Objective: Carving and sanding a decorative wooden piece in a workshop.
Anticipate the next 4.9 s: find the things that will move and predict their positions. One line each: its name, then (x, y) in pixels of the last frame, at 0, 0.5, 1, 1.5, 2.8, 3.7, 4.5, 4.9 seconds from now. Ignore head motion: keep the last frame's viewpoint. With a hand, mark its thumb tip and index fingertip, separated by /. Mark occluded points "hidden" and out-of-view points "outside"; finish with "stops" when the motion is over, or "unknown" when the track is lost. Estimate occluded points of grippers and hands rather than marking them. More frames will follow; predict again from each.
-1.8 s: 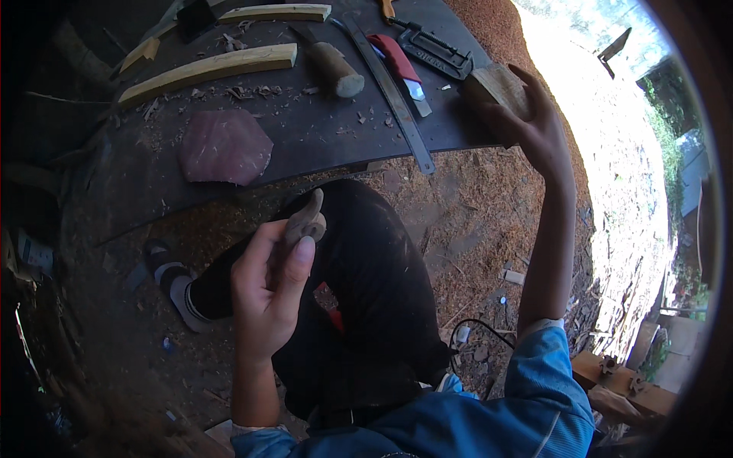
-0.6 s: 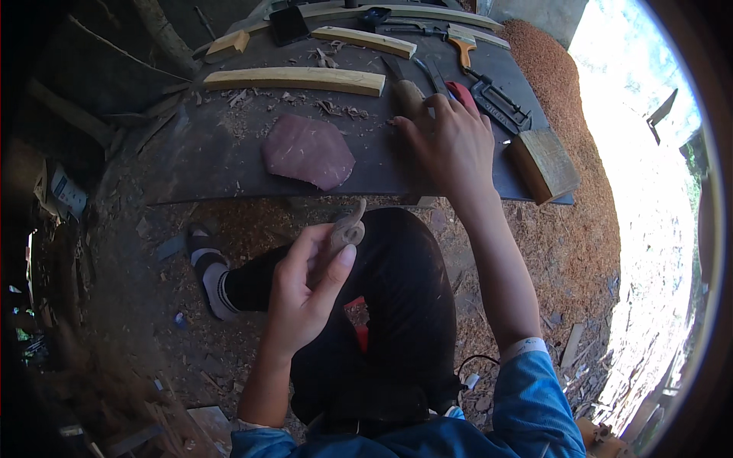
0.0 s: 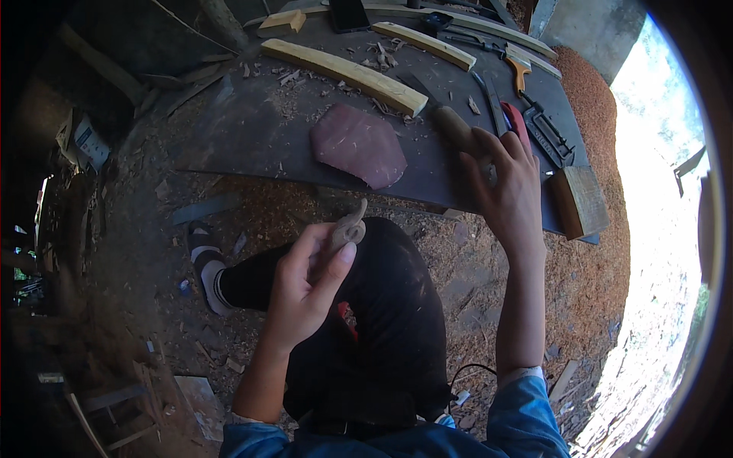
carved wooden hairpin: (347, 231) (346, 219) (336, 225) (349, 289) (446, 309) (463, 295) (465, 251) (366, 244)
large chisel with thick round wooden handle: (454, 126) (451, 144) (458, 158) stops
long curved pale wood strip: (347, 72) (343, 81) (381, 107) stops
small carving gouge with metal ferrule: hidden hidden hidden hidden hidden (418, 316) (524, 260) (452, 227)
left hand: (352, 250)/(352, 234) (350, 237)/(354, 227) (343, 251)/(349, 236) (354, 319)/(354, 282) (447, 312)/(442, 308) (464, 303)/(458, 300) (455, 268)/(458, 256) (353, 274)/(363, 254)
right hand: (475, 157)/(485, 133) (472, 184)/(485, 150) (411, 308)/(416, 277) (377, 388)/(385, 373) (413, 319)/(410, 324) (417, 315)/(413, 317) (512, 269)/(512, 254) (452, 255)/(441, 242)

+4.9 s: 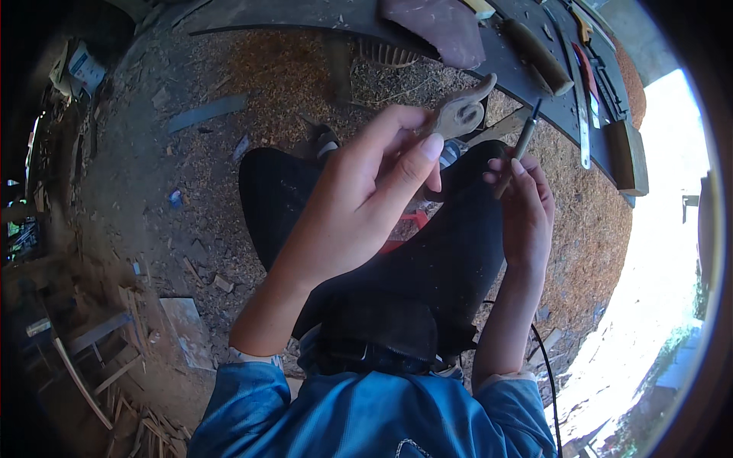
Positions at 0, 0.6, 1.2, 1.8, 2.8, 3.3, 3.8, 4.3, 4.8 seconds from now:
carved wooden hairpin: (459, 114) (429, 93) (451, 99) (455, 106) (439, 98) (459, 105) (459, 103) (454, 106) (462, 109)
small carving gouge with metal ferrule: (525, 137) (482, 159) (478, 158) (481, 170) (495, 174) (484, 165) (485, 170) (501, 185) (495, 172)
left hand: (441, 148)/(446, 131) (421, 128)/(424, 93) (433, 130)/(435, 92) (433, 131)/(437, 108) (425, 124)/(424, 96) (437, 130)/(436, 93) (439, 135)/(437, 105) (434, 119)/(425, 88) (442, 129)/(434, 105)
right hand: (521, 167)/(506, 151) (489, 177)/(480, 153) (497, 174)/(474, 153) (500, 178)/(457, 176) (508, 171)/(471, 176) (501, 182)/(497, 160) (491, 180)/(466, 153) (498, 192)/(502, 155) (494, 197)/(504, 151)

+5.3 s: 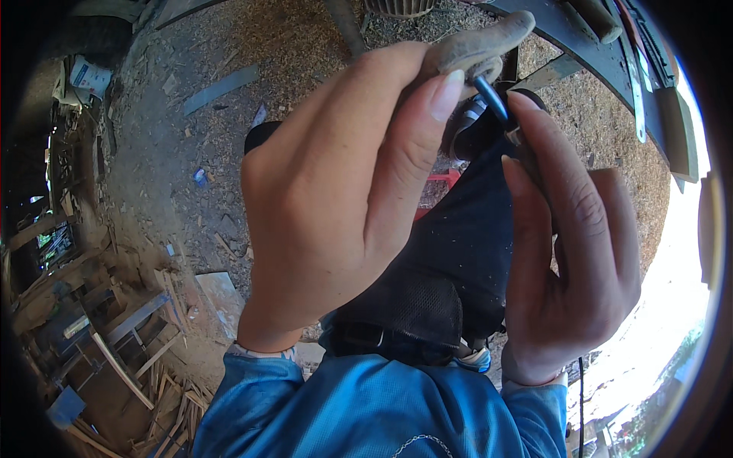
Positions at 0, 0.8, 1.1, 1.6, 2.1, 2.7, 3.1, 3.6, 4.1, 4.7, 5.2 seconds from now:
carved wooden hairpin: (470, 55) (441, 157) (434, 151) (439, 185) (436, 233) (390, 114) (368, 74) (371, 92) (346, 91) (299, 136) (331, 119)
small carving gouge with metal ferrule: (519, 142) (498, 195) (506, 193) (493, 213) (475, 237) (476, 178) (461, 163) (445, 172) (412, 175) (393, 210) (405, 203)
left hand: (441, 86)/(429, 58) (417, 150)/(405, 137) (428, 175)/(401, 145) (417, 213)/(407, 165) (371, 234)/(377, 199) (425, 162)/(411, 91) (336, 149)/(417, 44) (273, 80)/(414, 72) (251, 91)/(384, 99) (196, 181)/(356, 92) (264, 151)/(378, 114)
right hand: (515, 169)/(525, 94) (494, 212)/(486, 168) (502, 208)/(502, 163) (507, 226)/(499, 188) (486, 240)/(480, 219) (486, 197)/(477, 166) (491, 158)/(440, 167) (472, 191)/(431, 176) (420, 207)/(410, 171) (389, 238)/(374, 186) (408, 226)/(408, 186)

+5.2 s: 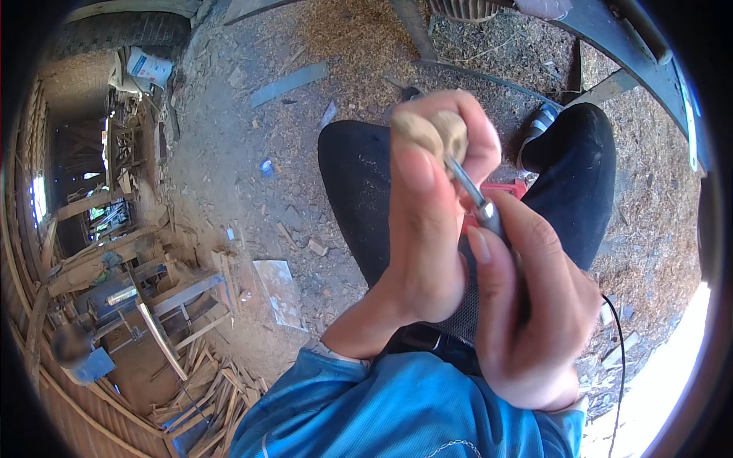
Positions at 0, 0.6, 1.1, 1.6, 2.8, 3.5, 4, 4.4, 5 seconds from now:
carved wooden hairpin: (435, 135) (406, 131) (434, 142) (466, 118) (477, 109) (485, 114) (479, 111) (482, 113) (507, 181)
small carving gouge with metal ferrule: (489, 218) (497, 222) (504, 217) (480, 134) hidden hidden (497, 124) (518, 135) (558, 155)
left hand: (379, 160)/(472, 132) (303, 140)/(461, 107) (352, 170)/(483, 131) (506, 134)/(493, 117) (495, 121)/(495, 118) (501, 129)/(499, 129) (504, 132)/(498, 114) (542, 150)/(505, 100) (502, 253)/(521, 153)
right hand: (489, 240)/(493, 202) (504, 254)/(502, 204) (513, 241)/(513, 193) (502, 159)/(501, 152) (498, 153)/(495, 137) (501, 157)/(503, 147) (498, 160)/(498, 151) (534, 165)/(529, 158) (525, 167)/(520, 151)

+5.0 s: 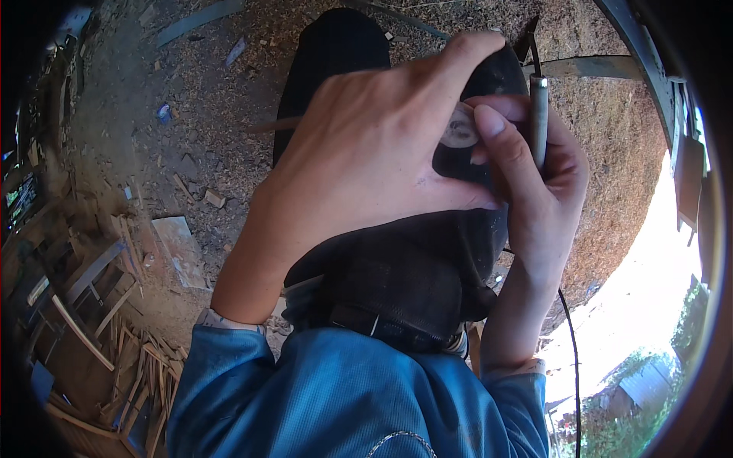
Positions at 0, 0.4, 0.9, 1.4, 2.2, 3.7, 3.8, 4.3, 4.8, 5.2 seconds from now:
carved wooden hairpin: (458, 126) (433, 74) (365, 68) (373, 73) (364, 70) (384, 82) (387, 84) (394, 102) (392, 94) (395, 86)
small carving gouge with metal ferrule: (538, 109) (505, 93) (398, 96) (394, 82) (385, 92) (400, 93) (402, 93) (408, 102) (422, 106) (417, 108)
left hand: (439, 214)/(477, 96) (351, 62)/(394, 34) (368, 33)/outside (389, 40)/(411, 0) (378, 46)/(411, 11) (384, 13)/(443, 32) (394, 17)/(449, 42) (431, 47)/(455, 82) (419, 28)/(463, 64) (405, 22)/(456, 43)
right hand: (495, 112)/(482, 93) (489, 89)/(464, 78) (411, 110)/(410, 95) (411, 95)/(415, 83) (388, 104)/(389, 89) (417, 107)/(411, 85) (421, 109)/(411, 83) (454, 111)/(417, 88) (444, 118)/(435, 94) (426, 124)/(427, 100)

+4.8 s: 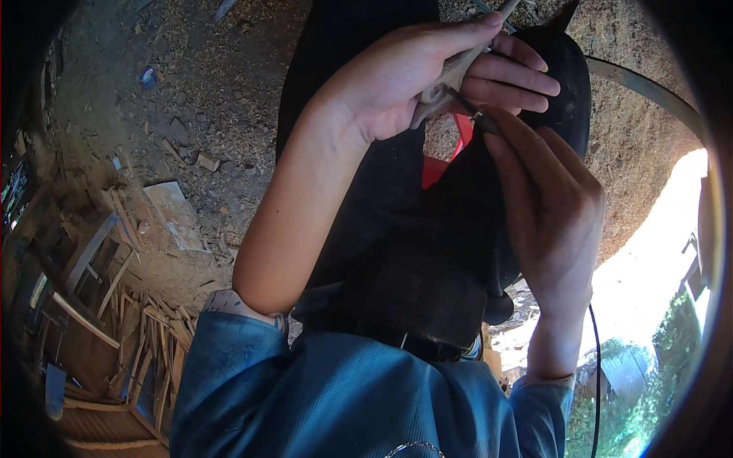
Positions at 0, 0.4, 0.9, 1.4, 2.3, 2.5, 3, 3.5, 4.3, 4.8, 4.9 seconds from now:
carved wooden hairpin: (440, 89) (444, 79) (445, 64) (438, 87) (443, 81) (443, 81) (446, 80) (431, 70) (433, 85) (438, 85) (439, 86)
small carving gouge with metal ferrule: (482, 120) (474, 119) (465, 100) (469, 98) (476, 117) (476, 116) (466, 110) (481, 110) (466, 126) stops
left hand: (495, 11)/(538, 71) outside/(532, 40) outside/(514, 28) (473, 5)/(510, 64) outside/(531, 43) outside/(537, 46) outside/(543, 55) outside/(526, 6) outside/(533, 34) outside/(542, 52) outside/(546, 53)
right hand: (508, 144)/(502, 109) (483, 144)/(488, 111) (466, 122)/(483, 87) (494, 122)/(487, 89) (499, 135)/(479, 136) (498, 135)/(481, 135) (480, 142)/(482, 118) (496, 131)/(478, 107) (490, 158)/(481, 115) (494, 156)/(487, 110) (494, 157)/(488, 111)

